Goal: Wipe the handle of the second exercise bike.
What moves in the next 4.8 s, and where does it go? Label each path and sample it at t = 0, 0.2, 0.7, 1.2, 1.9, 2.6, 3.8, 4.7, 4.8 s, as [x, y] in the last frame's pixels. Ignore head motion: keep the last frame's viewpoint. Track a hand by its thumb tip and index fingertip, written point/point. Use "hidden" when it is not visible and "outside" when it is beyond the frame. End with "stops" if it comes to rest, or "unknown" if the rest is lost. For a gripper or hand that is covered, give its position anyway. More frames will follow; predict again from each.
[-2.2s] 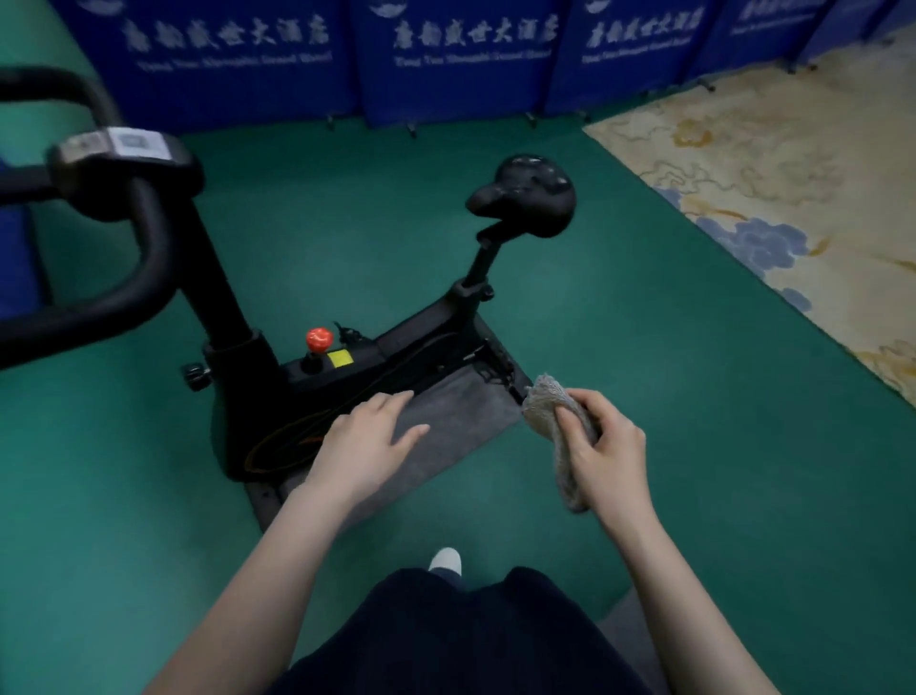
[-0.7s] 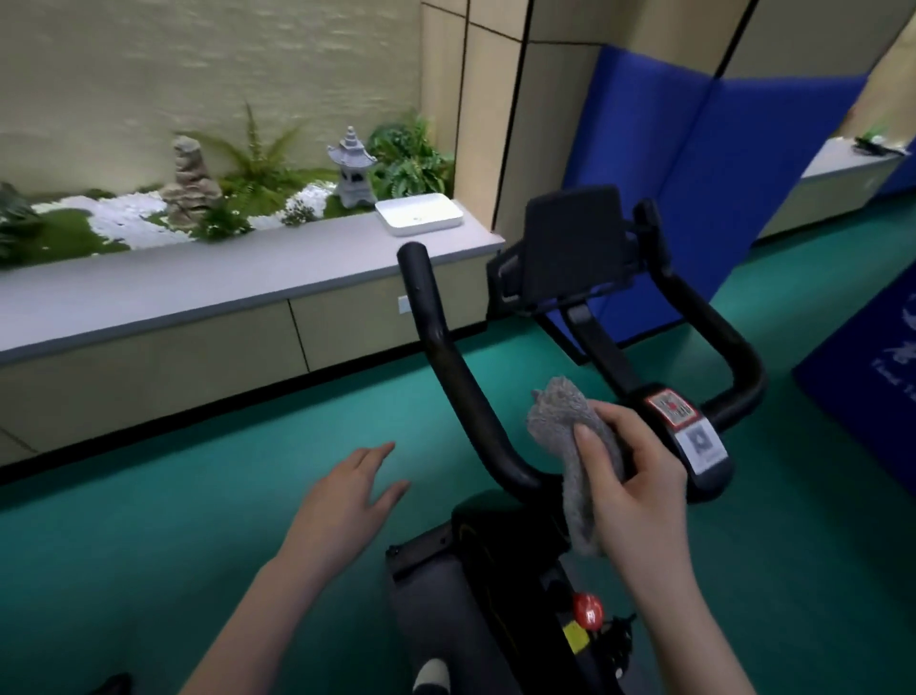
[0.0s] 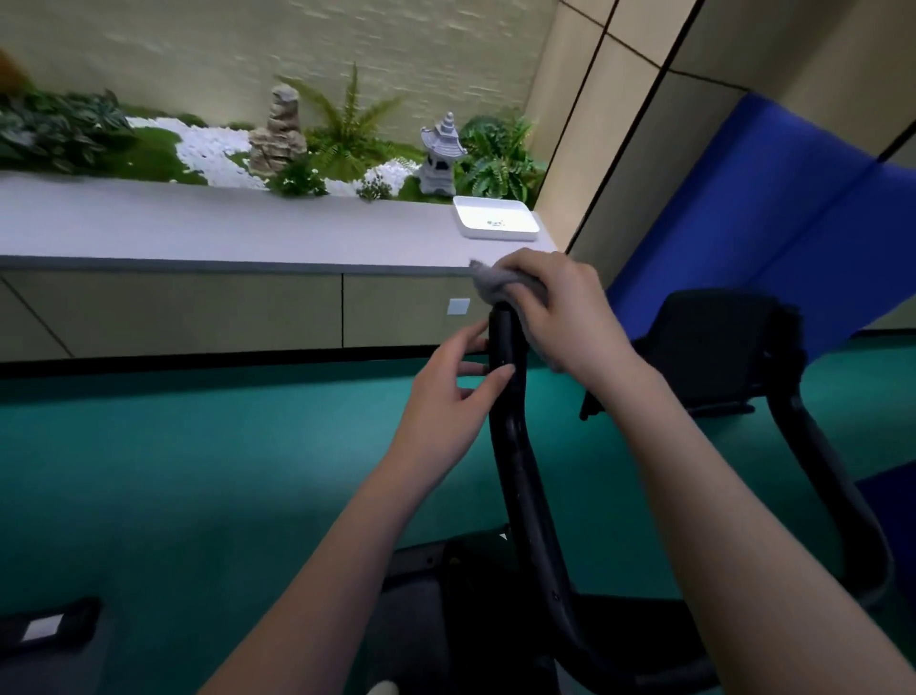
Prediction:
grey cleaning cloth: [504, 285] [510, 310] [509, 307] [497, 336] [521, 337] [521, 426] [532, 437] [470, 437] [468, 433]
left hand: [508, 367]/[492, 319] [508, 373]/[492, 324] [510, 402]/[491, 326] [502, 416]/[495, 349] [504, 422]/[498, 358] [491, 418]/[495, 360] [486, 450]/[481, 411] [445, 436]/[447, 405] [440, 430]/[447, 400]
right hand: [515, 278]/[494, 272] [516, 301]/[481, 302] [537, 333]/[515, 304] [523, 369]/[505, 337] [542, 313]/[524, 294] [537, 396]/[517, 372] [543, 433]/[503, 415] [479, 425]/[458, 441] [476, 420]/[450, 435]

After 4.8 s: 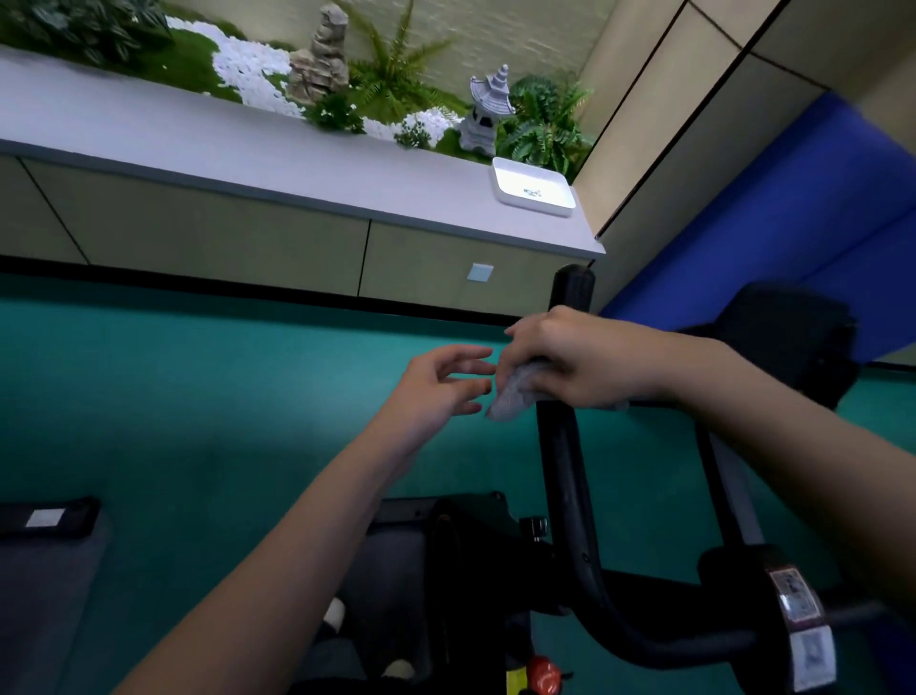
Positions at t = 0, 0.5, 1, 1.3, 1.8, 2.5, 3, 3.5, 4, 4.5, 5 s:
grey cleaning cloth: [517, 391] [554, 402] [596, 454] [609, 456] [591, 441] [589, 437] [602, 505] [572, 547] [613, 575] [640, 610] [723, 662]
left hand: [483, 385]/[493, 357] [551, 329]/[552, 298] [561, 334]/[550, 287] [553, 384]/[569, 362] [553, 384]/[573, 367] [556, 395]/[575, 368] [577, 419]/[583, 392] [589, 471]/[587, 453] [587, 469]/[587, 454] stops
right hand: [528, 379]/[498, 390] [560, 405]/[541, 399] [599, 448]/[584, 417] [613, 437]/[603, 405] [594, 433]/[574, 410] [593, 420]/[580, 403] [603, 481]/[586, 469] [589, 570]/[566, 547] [624, 551]/[601, 533] [657, 619]/[635, 593] [743, 642]/[731, 606]

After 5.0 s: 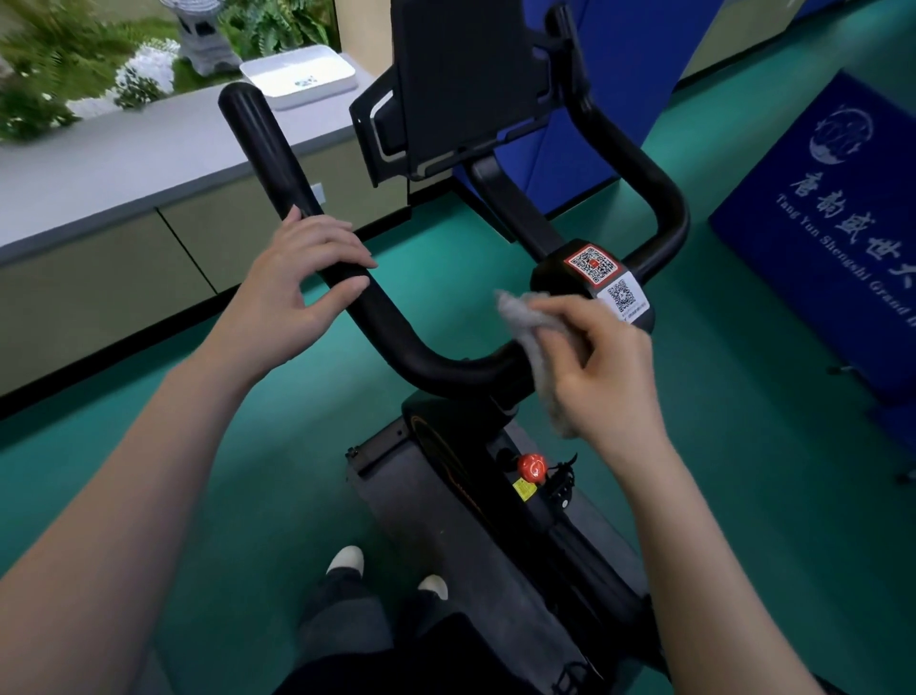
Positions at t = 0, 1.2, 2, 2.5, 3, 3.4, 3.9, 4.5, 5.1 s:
grey cleaning cloth: [537, 344] [516, 386] [403, 394] [348, 390] [332, 406] [348, 382] [412, 425] [539, 402] [552, 309]
left hand: [363, 269]/[369, 258] [365, 273]/[373, 265] [358, 271]/[367, 268] [347, 276]/[365, 263] [343, 276]/[366, 260] [344, 272]/[365, 259] [373, 288]/[384, 267] [432, 352]/[424, 329] [440, 354]/[426, 332]
right hand: [543, 319]/[522, 299] [531, 391]/[535, 363] [411, 401]/[428, 376] [366, 396]/[374, 380] [354, 392]/[369, 383] [370, 363]/[368, 349] [430, 404]/[429, 389] [550, 371]/[548, 362] [559, 323]/[551, 303]

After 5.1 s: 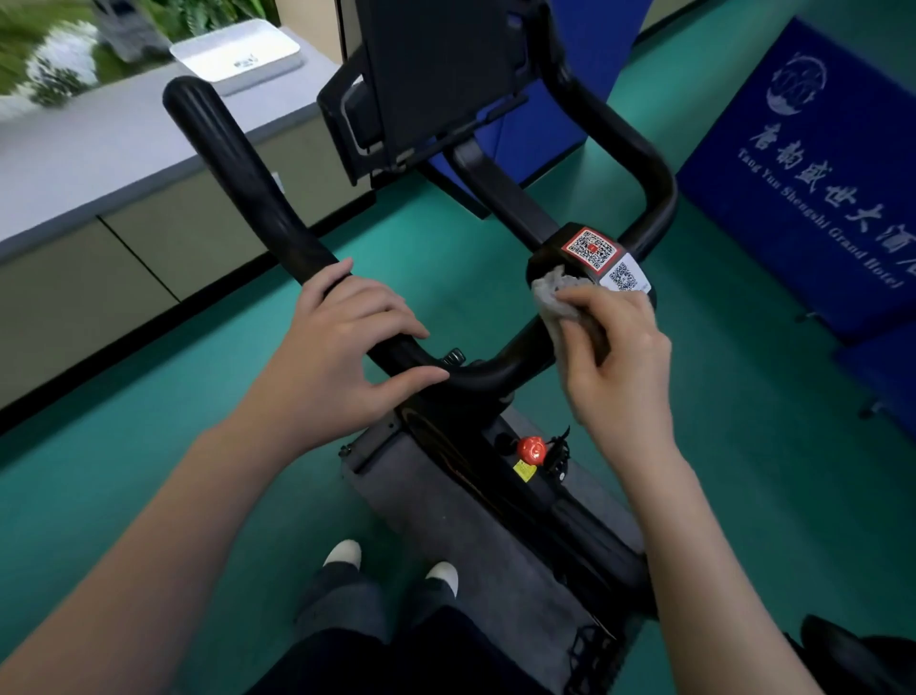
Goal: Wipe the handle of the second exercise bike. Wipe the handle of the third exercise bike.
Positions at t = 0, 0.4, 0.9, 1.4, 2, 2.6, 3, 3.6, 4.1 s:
grey cleaning cloth: [558, 304] [500, 328] [421, 318] [195, 337] [55, 598] outside outside hidden hidden
left hand: [450, 367]/[429, 341] [443, 368]/[430, 338] [260, 350]/[273, 334] [51, 394]/[61, 374] outside outside unknown
right hand: [567, 319]/[557, 298] [512, 342]/[494, 331] [426, 314]/[408, 293] [191, 310]/[151, 288] [50, 585]/outside outside unknown

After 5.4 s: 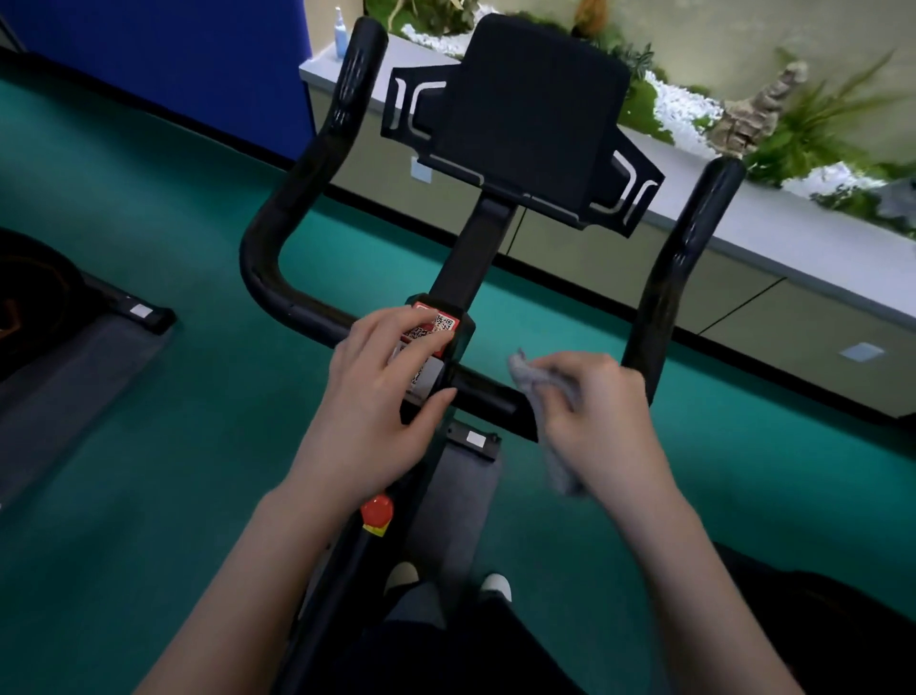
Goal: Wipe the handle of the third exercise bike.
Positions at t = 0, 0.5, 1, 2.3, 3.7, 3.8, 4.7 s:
grey cleaning cloth: [548, 411] [552, 401] [460, 403] [452, 461] [592, 432] [619, 428] [637, 413]
left hand: [446, 388]/[444, 331] [443, 390]/[449, 330] [433, 391]/[447, 331] [436, 390]/[451, 331] [492, 420]/[494, 383] stops
right hand: [546, 383]/[522, 381] [543, 367]/[522, 358] [467, 406]/[471, 381] [467, 423]/[470, 411] [614, 432]/[612, 404] [638, 423]/[639, 396] [643, 420]/[654, 382]

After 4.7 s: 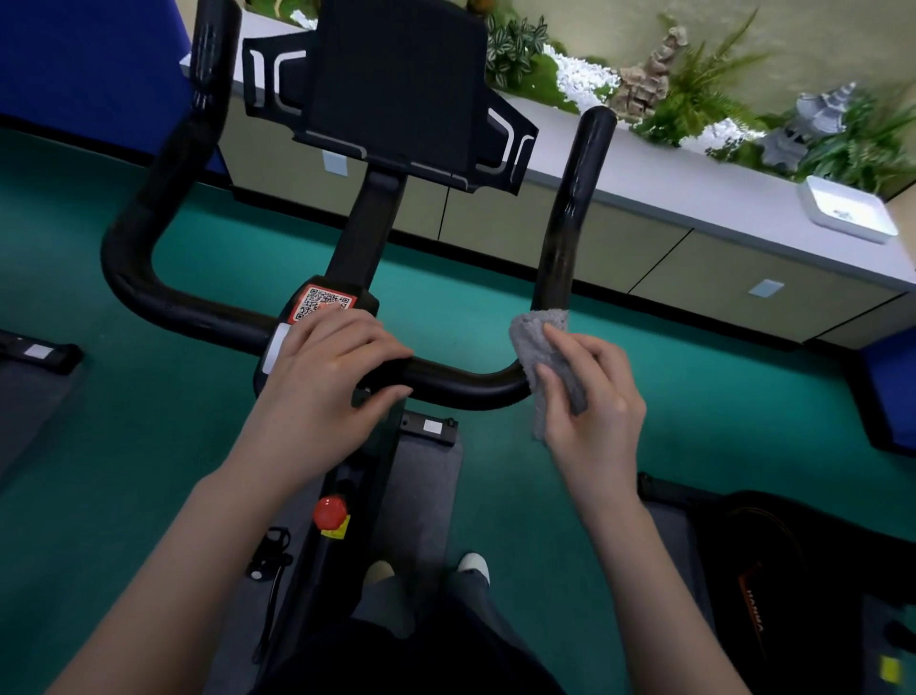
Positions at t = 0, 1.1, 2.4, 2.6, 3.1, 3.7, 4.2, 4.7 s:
grey cleaning cloth: [544, 361] [541, 363] [566, 357] [575, 316] [577, 299] [526, 351] [523, 316] [552, 303]
left hand: [408, 387]/[404, 356] [441, 373]/[422, 354] [535, 395]/[515, 364] [539, 392]/[519, 361] [535, 391]/[519, 362] [512, 408]/[483, 379] [514, 405]/[480, 383] [528, 375]/[506, 356]
right hand: [550, 367]/[554, 329] [550, 367]/[547, 334] [566, 360]/[580, 320] [576, 321]/[586, 280] [583, 300]/[580, 258] [494, 349]/[475, 343] [517, 310]/[491, 297] [551, 304]/[542, 274]

